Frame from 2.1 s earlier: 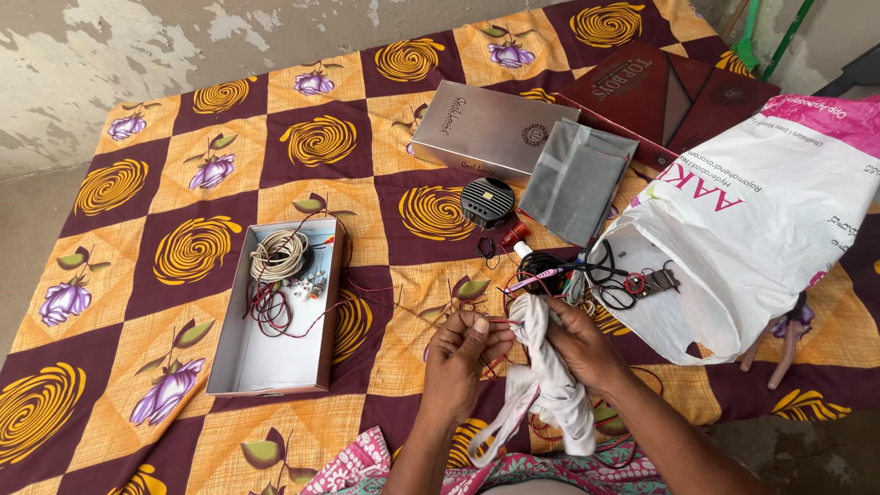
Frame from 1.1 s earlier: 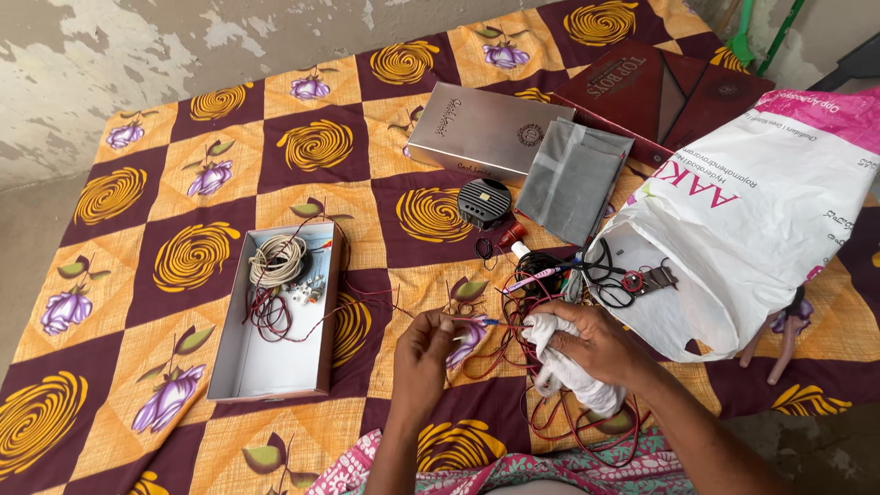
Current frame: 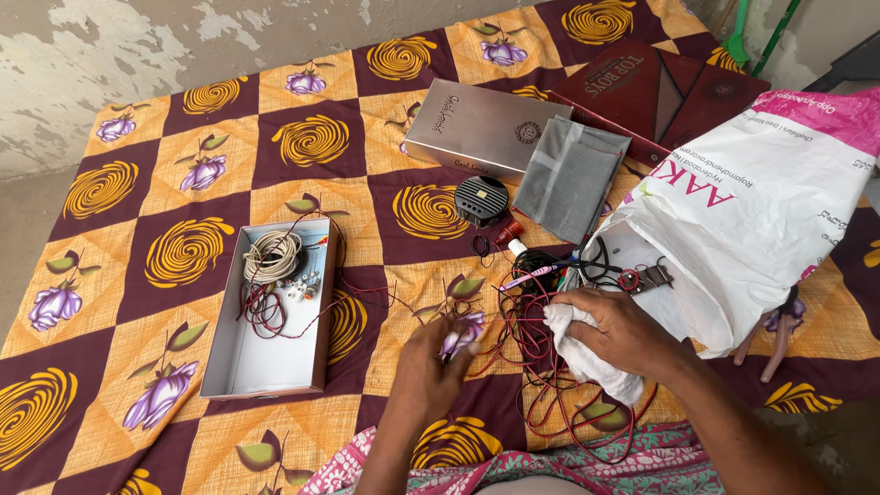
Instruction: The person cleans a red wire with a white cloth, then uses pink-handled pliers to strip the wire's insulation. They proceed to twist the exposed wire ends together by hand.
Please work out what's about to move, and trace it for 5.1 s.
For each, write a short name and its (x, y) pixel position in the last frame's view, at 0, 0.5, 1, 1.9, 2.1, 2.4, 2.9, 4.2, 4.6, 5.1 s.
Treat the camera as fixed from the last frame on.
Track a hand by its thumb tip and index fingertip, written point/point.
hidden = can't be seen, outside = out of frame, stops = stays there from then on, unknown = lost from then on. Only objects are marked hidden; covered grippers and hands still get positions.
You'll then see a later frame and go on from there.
white cloth: (588, 357) (576, 325) (528, 362) (554, 341) (511, 320) (522, 348) (562, 342) (546, 375) (594, 296) (599, 327)
long red and black wire: (523, 357) (530, 360) (538, 401) (517, 365) (530, 379) (533, 381) (523, 354) (506, 356) (538, 361) (530, 376)
left hand: (480, 336)/(463, 318) (500, 321)/(507, 328) (501, 325)/(507, 336) (441, 307)/(451, 306) (475, 316)/(481, 320) (452, 307)/(456, 315) (402, 294)/(411, 301) (474, 330)/(477, 339) (424, 313)/(431, 317) (482, 334)/(488, 334)
right hand: (563, 330)/(553, 304) (572, 314)/(558, 288) (516, 345)/(508, 316) (576, 309)/(579, 277) (514, 335)/(502, 302) (520, 332)/(516, 307) (560, 329)/(554, 310) (551, 335)/(545, 313) (596, 305)/(589, 272) (519, 338)/(501, 326)

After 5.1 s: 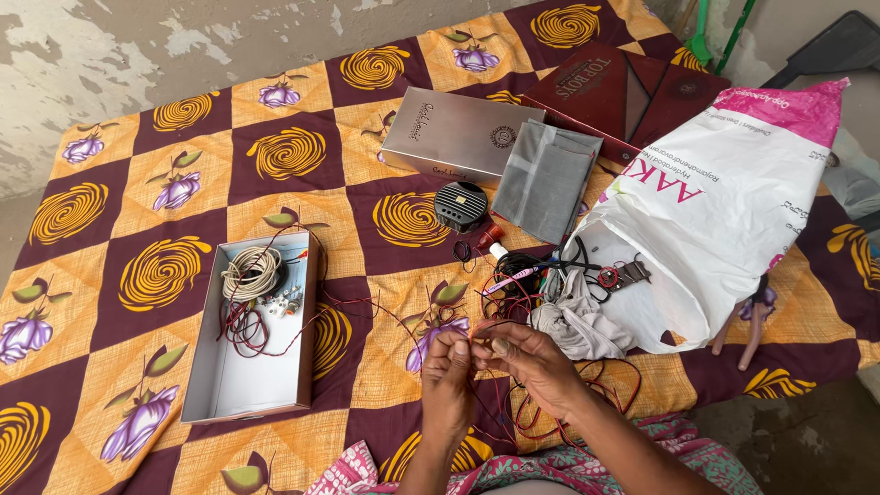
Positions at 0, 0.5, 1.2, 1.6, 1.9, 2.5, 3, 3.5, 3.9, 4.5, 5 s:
long red and black wire: (512, 382) (510, 379) (512, 387) (512, 388) (526, 374) (524, 382) (509, 377) (461, 381) (452, 379) (450, 382) (460, 378)
pink-handled pliers: (749, 322) (749, 322) (749, 322) (749, 322) (749, 322) (742, 324) (801, 352) (468, 364) (448, 350) (435, 348) (429, 308)
left hand: (462, 343)/(468, 342) (480, 345)/(476, 330) (482, 332)/(487, 324) (473, 325)/(477, 318) (433, 324)/(435, 316) (425, 341)/(424, 335) (416, 335)/(420, 328) (428, 333)/(432, 327) (425, 331)/(427, 331) (419, 337)/(422, 337) (405, 351)/(408, 351)
right hand: (499, 345)/(481, 334) (492, 337)/(485, 335) (481, 351)/(492, 328) (482, 357)/(493, 333) (768, 292)/(786, 300) (728, 328)/(778, 326) (821, 342)/(803, 330) (522, 420)/(492, 405) (508, 405)/(477, 380) (501, 401)/(471, 367) (505, 352)/(475, 319)

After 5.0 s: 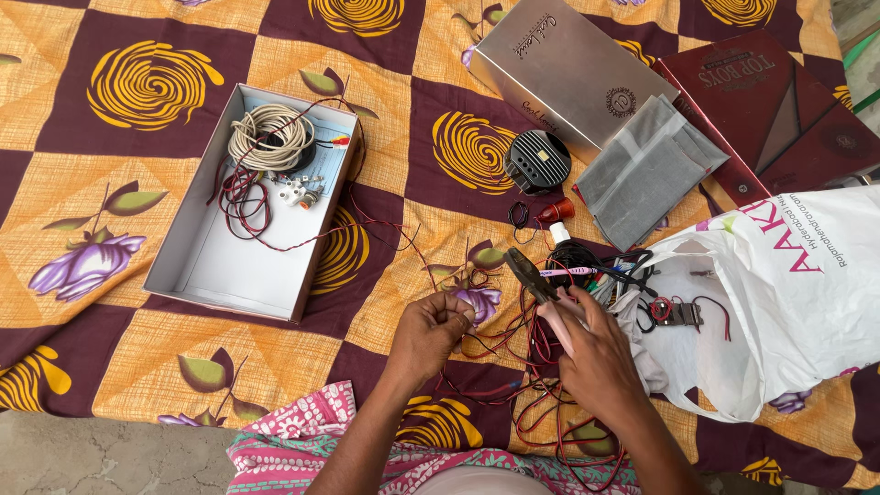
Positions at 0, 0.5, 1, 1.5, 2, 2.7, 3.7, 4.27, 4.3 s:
long red and black wire: (525, 374) (516, 379) (524, 378) (520, 377) (512, 397) (545, 389) stops
pink-handled pliers: (549, 302) (510, 284) (533, 304) (536, 312) (532, 321) (536, 338) (526, 352) (522, 346) (523, 345)
left hand: (469, 317)/(472, 317) (468, 315)/(470, 315) (461, 301)/(462, 297) (497, 317)/(495, 322) (533, 335)/(526, 340) (533, 351)/(525, 355) (532, 360)/(518, 367) (524, 354)/(518, 359) (522, 352)/(517, 356)
right hand: (573, 360)/(552, 309) (530, 311)/(524, 279) (555, 354)/(530, 304) (547, 371)/(534, 310) (535, 379)/(537, 319) (570, 365)/(570, 359) (539, 292)/(542, 283) (555, 287)/(565, 270) (558, 296)/(569, 279)

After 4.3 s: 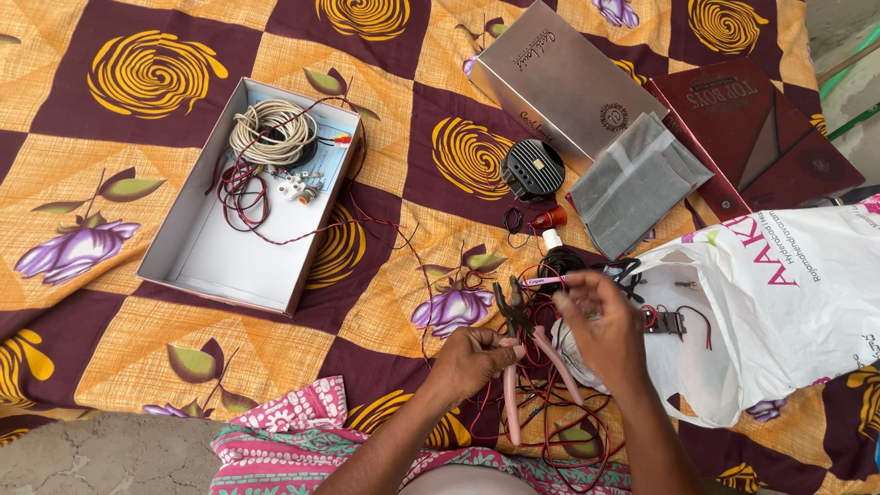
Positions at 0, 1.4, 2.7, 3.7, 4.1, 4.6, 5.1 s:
long red and black wire: (539, 391) (537, 377) (515, 375) stops
pink-handled pliers: (527, 342) (577, 326) (537, 348) (534, 346) stops
left hand: (521, 351)/(516, 356) (505, 330)/(517, 323) (507, 311)/(508, 317) (504, 307)/(503, 312) stops
right hand: (559, 298)/(570, 281) (558, 377)/(556, 363) (548, 411)/(528, 356) (546, 404)/(520, 356) (549, 402)/(525, 379) (543, 400)/(527, 380) (531, 390)/(537, 343)

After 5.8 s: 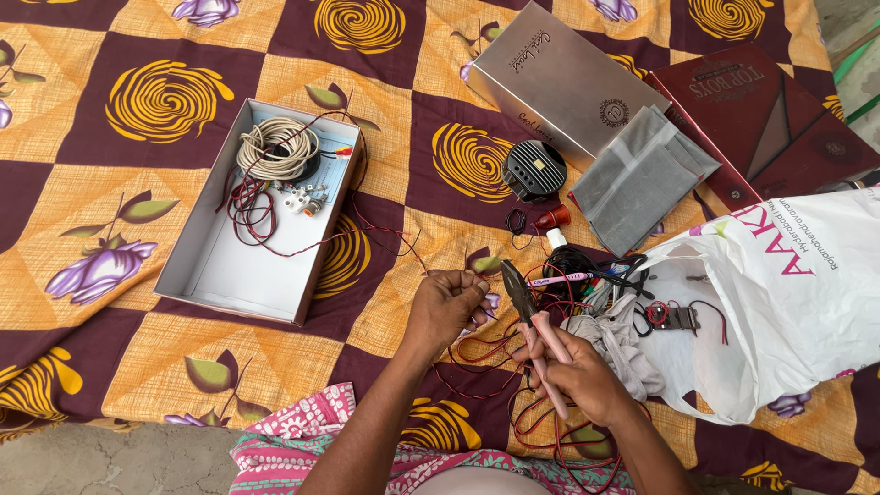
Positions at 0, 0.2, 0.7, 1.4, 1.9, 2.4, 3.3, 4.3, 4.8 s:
long red and black wire: (514, 368) (511, 368) (507, 369) (509, 362) (511, 362) (498, 359) (502, 367) stops
pink-handled pliers: (535, 325) (535, 318) (533, 319) (531, 285) (532, 278) (533, 337) stops
left hand: (483, 285)/(488, 291) (475, 280)/(481, 286) (475, 298)/(471, 278) (485, 301)/(466, 268) (502, 316)/(484, 276) (482, 290)/(453, 253) (496, 299)/(470, 267) stops
right hand: (546, 371)/(532, 351) (549, 366)/(529, 341) (561, 369)/(529, 340) (515, 319)/(511, 310) (518, 312)/(515, 308) (545, 392)/(521, 357) (534, 397)/(522, 344) (535, 392)/(518, 371) (532, 390)/(532, 381)

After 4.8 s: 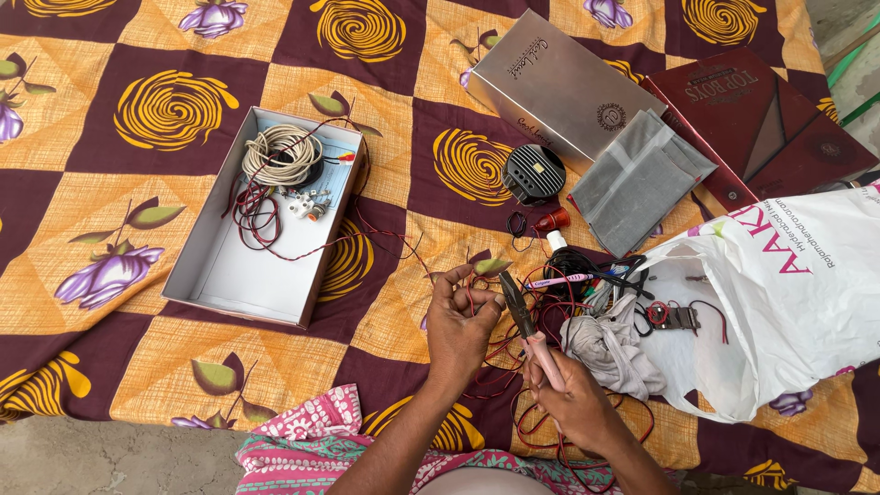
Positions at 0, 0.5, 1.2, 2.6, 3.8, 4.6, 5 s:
left hand: (497, 302)/(473, 271) (485, 293)/(466, 280) (486, 289)/(465, 279) (486, 286)/(467, 279) (489, 283)/(468, 278) (495, 288)/(469, 279) (497, 293)/(471, 281)
right hand: (535, 390)/(534, 381) (531, 382)/(530, 375) (534, 377)/(513, 338) (536, 380)/(515, 356) (535, 375)/(517, 335) (542, 382)/(523, 367) (546, 386)/(515, 351)

